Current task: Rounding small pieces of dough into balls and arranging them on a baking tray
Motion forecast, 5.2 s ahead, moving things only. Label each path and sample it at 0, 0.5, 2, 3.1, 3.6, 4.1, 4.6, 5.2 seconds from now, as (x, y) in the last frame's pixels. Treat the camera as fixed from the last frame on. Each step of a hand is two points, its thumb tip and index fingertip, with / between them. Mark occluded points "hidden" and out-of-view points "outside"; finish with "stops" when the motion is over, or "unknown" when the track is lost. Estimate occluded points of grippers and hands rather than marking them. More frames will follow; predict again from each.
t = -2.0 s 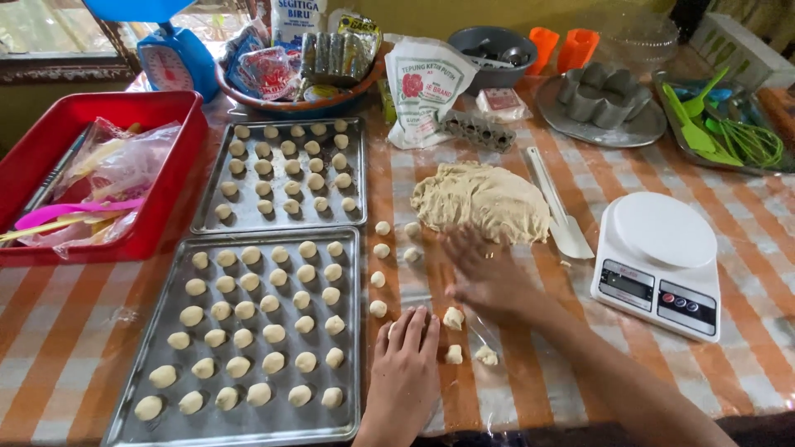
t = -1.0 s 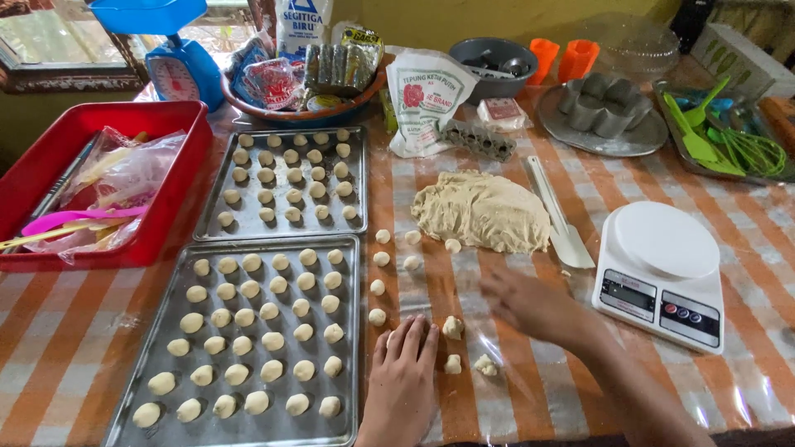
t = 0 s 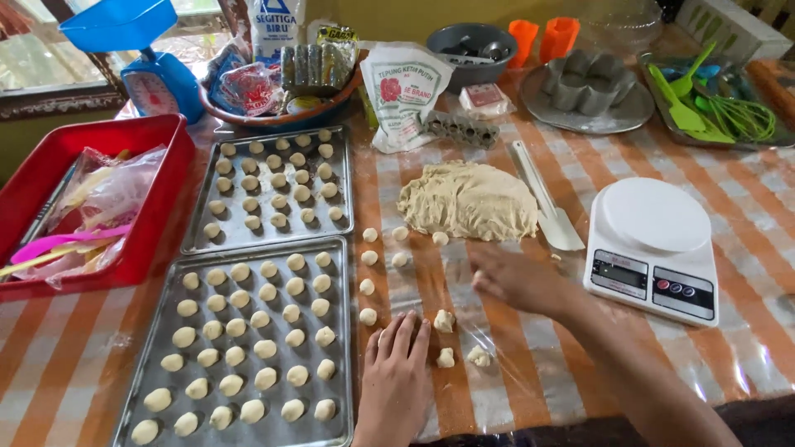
small dough ball: (477, 278) (466, 282) hidden (404, 294) stops
small dough piece: (443, 320) (443, 320) (455, 274) hidden hidden hidden hidden hidden
left hand: (417, 360)/(425, 323) (433, 350)/(437, 321) (402, 334)/(398, 280) (423, 359)/(428, 325) (433, 362)/(437, 336) stops
right hand: (472, 286)/(466, 264) (470, 290)/(460, 274) (477, 297)/(460, 293) (476, 295)/(463, 267) (477, 296)/(468, 268) (469, 293)/(467, 266) (472, 292)/(462, 268) (455, 325)/(446, 284)

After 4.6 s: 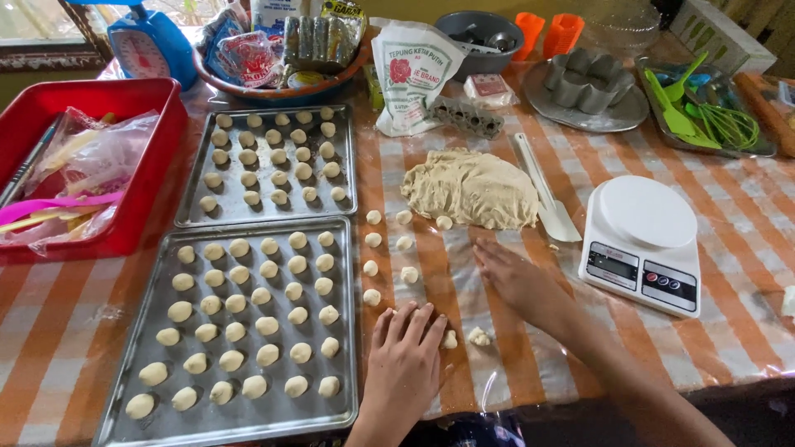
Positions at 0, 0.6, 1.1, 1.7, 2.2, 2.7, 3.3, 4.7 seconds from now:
right hand: (478, 274)/(467, 251) (462, 305)/(452, 266) (458, 309)/(448, 272) (479, 293)/(468, 257) (480, 274)/(474, 237) (480, 271)/(473, 234) (464, 270)/(469, 220) (441, 259)/(452, 209)

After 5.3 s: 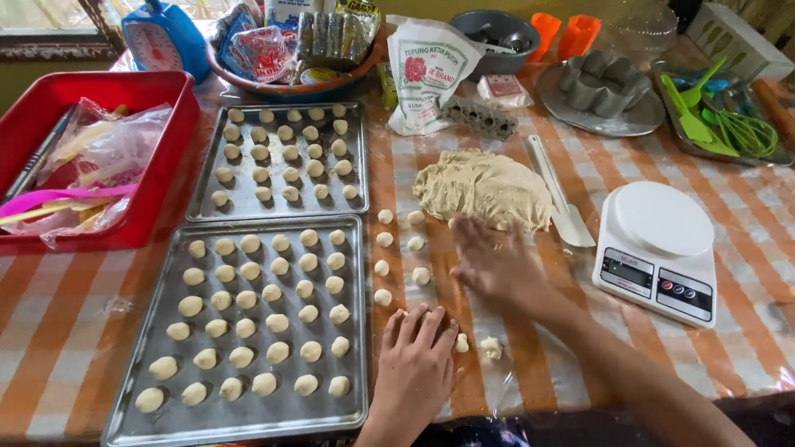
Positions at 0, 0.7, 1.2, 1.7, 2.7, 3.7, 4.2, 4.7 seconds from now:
right hand: (453, 271)/(458, 223) (473, 295)/(471, 245) (464, 298)/(464, 247) (459, 290)/(470, 235) (470, 299)/(484, 237) (482, 283)/(494, 222) (475, 302)/(481, 245) (476, 294)/(488, 234)

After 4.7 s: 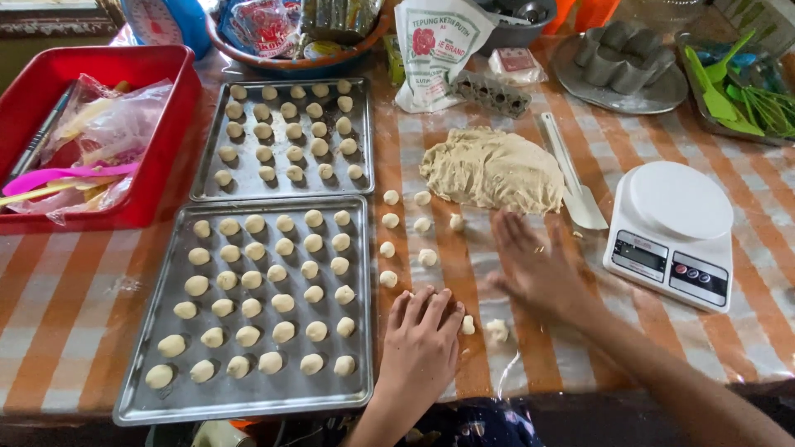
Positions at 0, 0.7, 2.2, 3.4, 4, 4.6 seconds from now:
right hand: (483, 278)/(497, 216) (460, 246)/(481, 189) (471, 238)/(486, 188) (485, 285)/(481, 250) (511, 255)/(507, 215) (485, 229)/(498, 186)

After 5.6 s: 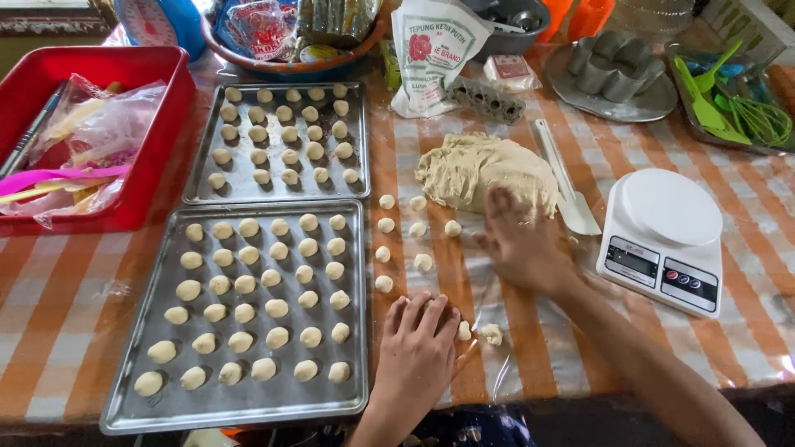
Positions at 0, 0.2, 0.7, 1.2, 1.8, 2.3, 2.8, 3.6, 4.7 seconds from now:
small dough piece: hidden hidden hidden hidden (496, 269) (486, 269) (471, 318) (382, 159) (390, 172)
left hand: (455, 336)/(455, 316) (452, 336)/(455, 315) (453, 335)/(455, 316) (453, 338)/(456, 315) (471, 321)/(482, 294) (475, 283)/(473, 248) (475, 333)/(484, 315) (381, 167)/(383, 161) (468, 242)/(473, 240)
right hand: (475, 237)/(491, 193) (479, 279)/(483, 230) (472, 275)/(473, 228) (491, 287)/(481, 255) (476, 251)/(459, 255) (476, 243)/(439, 231) (494, 220)/(485, 191) (475, 219)/(465, 203) (494, 209)/(460, 228)

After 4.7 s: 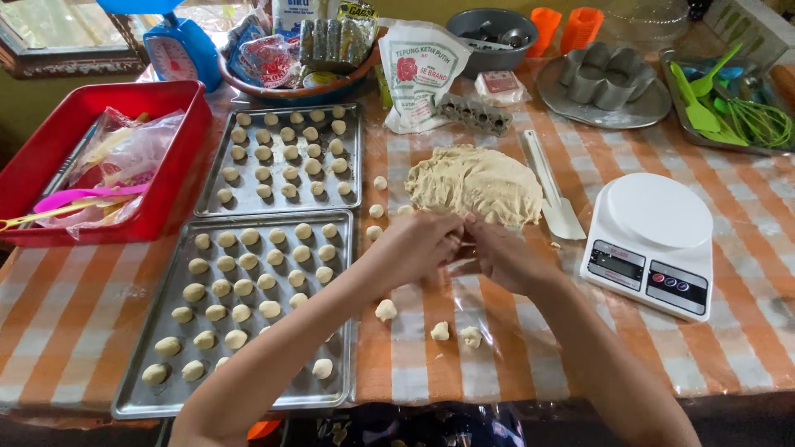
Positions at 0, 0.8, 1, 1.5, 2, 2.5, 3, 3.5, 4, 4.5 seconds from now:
left hand: (447, 248)/(452, 246) (420, 337)/(445, 294) (421, 339)/(444, 289) (439, 352)/(444, 295) (430, 349)/(441, 296) (441, 358)/(440, 296) (436, 350)/(442, 301) (428, 346)/(440, 298) (430, 344)/(441, 299) (435, 344)/(455, 303)
right hand: (465, 216)/(437, 234) (478, 270)/(468, 254) (475, 268)/(470, 252) (477, 290)/(467, 262) (488, 288)/(478, 266) (474, 266)/(464, 234) (427, 246)/(443, 202) (428, 255)/(444, 210) (432, 269)/(442, 220) (438, 276)/(446, 225)

